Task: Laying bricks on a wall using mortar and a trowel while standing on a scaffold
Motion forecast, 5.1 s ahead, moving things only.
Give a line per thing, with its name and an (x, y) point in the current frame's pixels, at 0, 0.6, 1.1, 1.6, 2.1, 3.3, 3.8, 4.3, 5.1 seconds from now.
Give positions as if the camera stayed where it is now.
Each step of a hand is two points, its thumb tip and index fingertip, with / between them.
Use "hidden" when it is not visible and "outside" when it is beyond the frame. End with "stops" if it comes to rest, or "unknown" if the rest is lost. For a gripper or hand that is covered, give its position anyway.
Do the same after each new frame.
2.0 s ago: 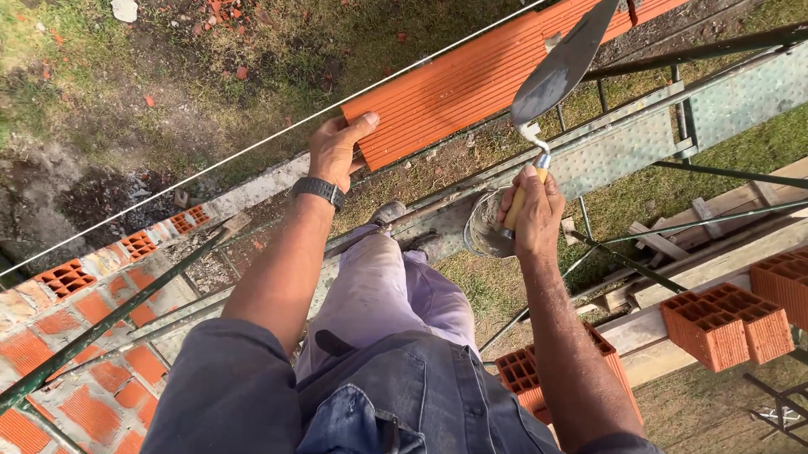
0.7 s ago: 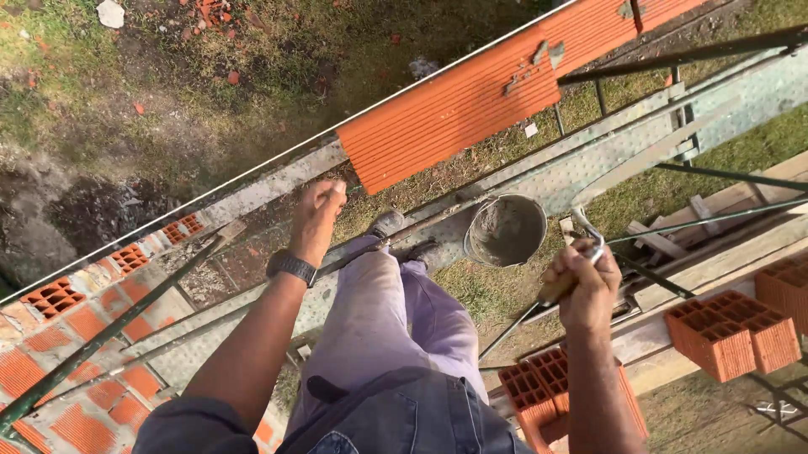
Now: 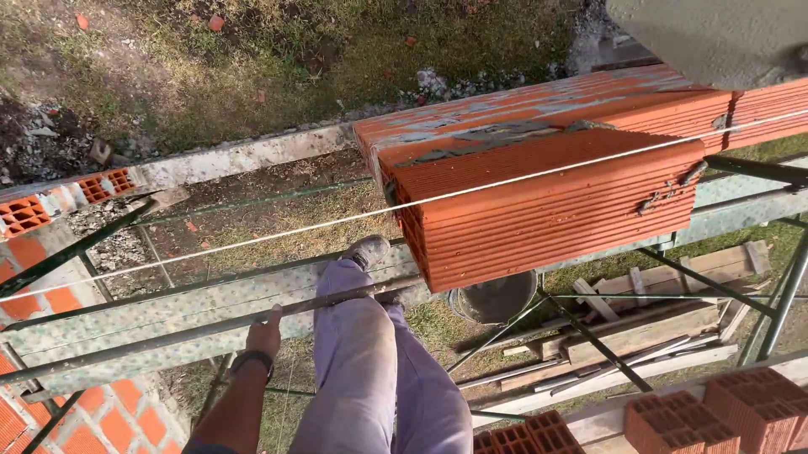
steel trowel with wooden handle: (662, 204) (654, 82) (532, 105) (412, 130) outside (426, 343) (627, 440) (754, 387) (762, 346)
left hand: (279, 305)/(266, 328) (276, 303)/(282, 319) (277, 307)/(278, 318) (281, 309)/(278, 315) (332, 351)/(332, 358) (338, 437)/(315, 410) (522, 334)/(578, 288) (484, 285)/(549, 240) (489, 286)/(546, 238)

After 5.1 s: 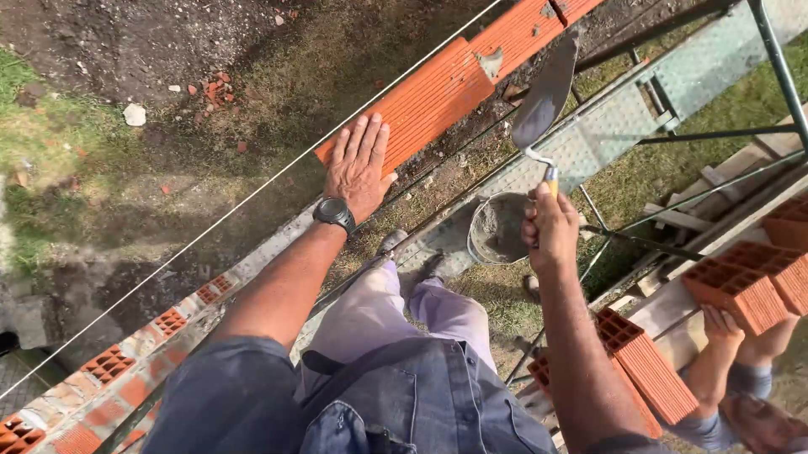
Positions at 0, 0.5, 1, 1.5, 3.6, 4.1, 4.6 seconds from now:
steel trowel with wooden handle: (540, 116) (504, 160) (465, 152) (456, 153) (497, 149) (490, 139) (433, 180)
left hand: (391, 177)/(385, 126) (391, 177)/(385, 129) (386, 182)/(387, 132) (422, 150)/(435, 99) unknown
right hand: (548, 188)/(536, 195) (490, 184)/(475, 193) (458, 186)/(451, 200) (447, 187)/(441, 202) (490, 185)/(484, 200) (495, 170)/(490, 184) (431, 215)/(434, 220)

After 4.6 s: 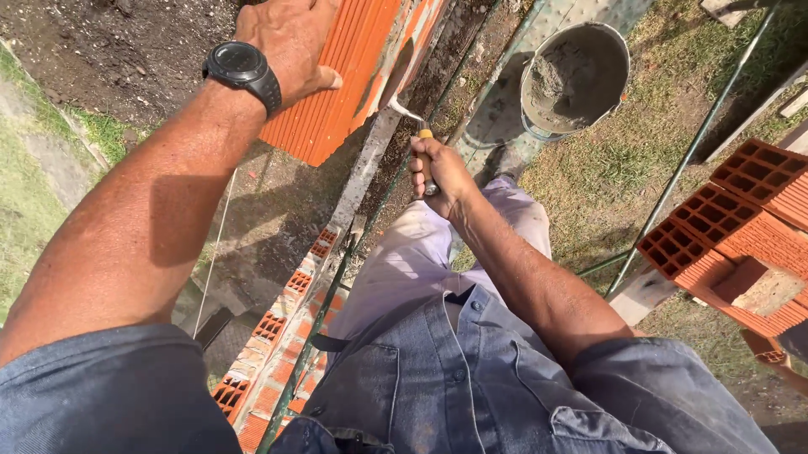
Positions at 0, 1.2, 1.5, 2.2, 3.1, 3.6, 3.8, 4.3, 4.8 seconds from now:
steel trowel with wooden handle: (399, 98) (371, 140) (363, 125) (553, 140) (551, 94) (593, 101) (601, 108) (479, 218) (356, 319)
left hand: (338, 87)/outside (333, 84)/(320, 10) (338, 78)/(324, 16) (342, 76)/outside (432, 303)/(401, 251) (451, 274)/(421, 233) (449, 278)/(425, 249) (450, 312)/(425, 289) (433, 351)/(408, 315)
right hand: (415, 143)/(419, 148) (382, 194)/(388, 199) (367, 184)/(373, 193) (563, 177)/(563, 188) (558, 104)/(570, 118) (600, 150)/(603, 157) (608, 157)/(611, 164) (522, 256)/(537, 249) (391, 334)/(397, 324)

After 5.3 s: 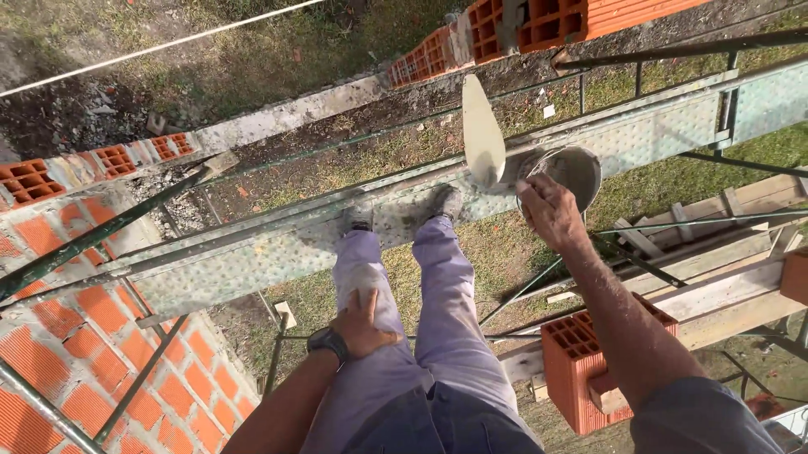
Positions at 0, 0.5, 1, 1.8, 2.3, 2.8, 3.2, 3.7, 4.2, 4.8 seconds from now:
steel trowel with wooden handle: (485, 141) (494, 95) (524, 55) (512, 91) outside (731, 202) (691, 121) (770, 27) outside outside
left hand: (400, 338)/(374, 286) (409, 343)/(380, 289) (410, 342)/(381, 288) (408, 339)/(381, 284) (442, 288)/(409, 242) (557, 80)/outside (578, 58)/outside (580, 38)/outside (583, 37)/outside (576, 38)/outside
right hand: (525, 182)/(521, 193) (467, 150)/(470, 158) (486, 100)/(484, 111) (513, 125)/(503, 128) (793, 200)/(756, 206) (706, 256)/(691, 259) (661, 179)/(643, 185) (712, 90)/(691, 99) (754, 41)/(736, 56) (764, 32)/(736, 49)

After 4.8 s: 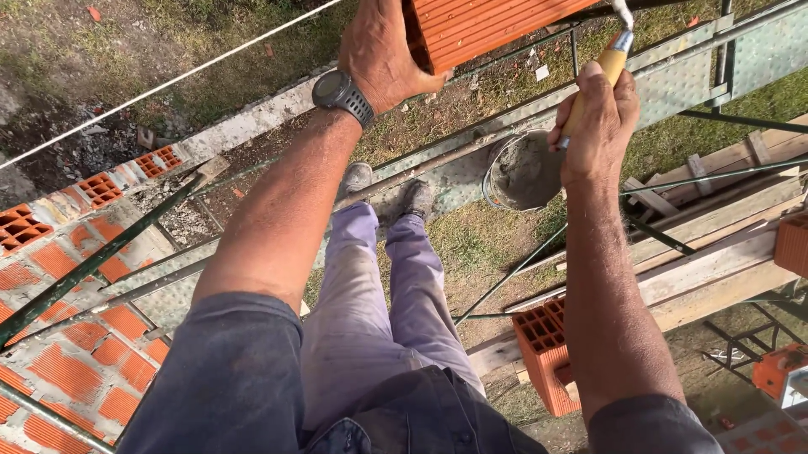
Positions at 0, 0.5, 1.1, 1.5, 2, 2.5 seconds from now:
steel trowel with wooden handle: (620, 28) outside (623, 4) (612, 21) (507, 112) (442, 106)
left hand: (448, 68)/outside (446, 74)/outside (445, 70)/outside (444, 68)/outside (455, 88)/outside (416, 70)/outside
right hand: (606, 67)/(588, 81) (636, 53)/(623, 71) (595, 77)/(592, 91) (598, 85)/(593, 95) (502, 177)/(492, 177) (463, 123)/(449, 133)

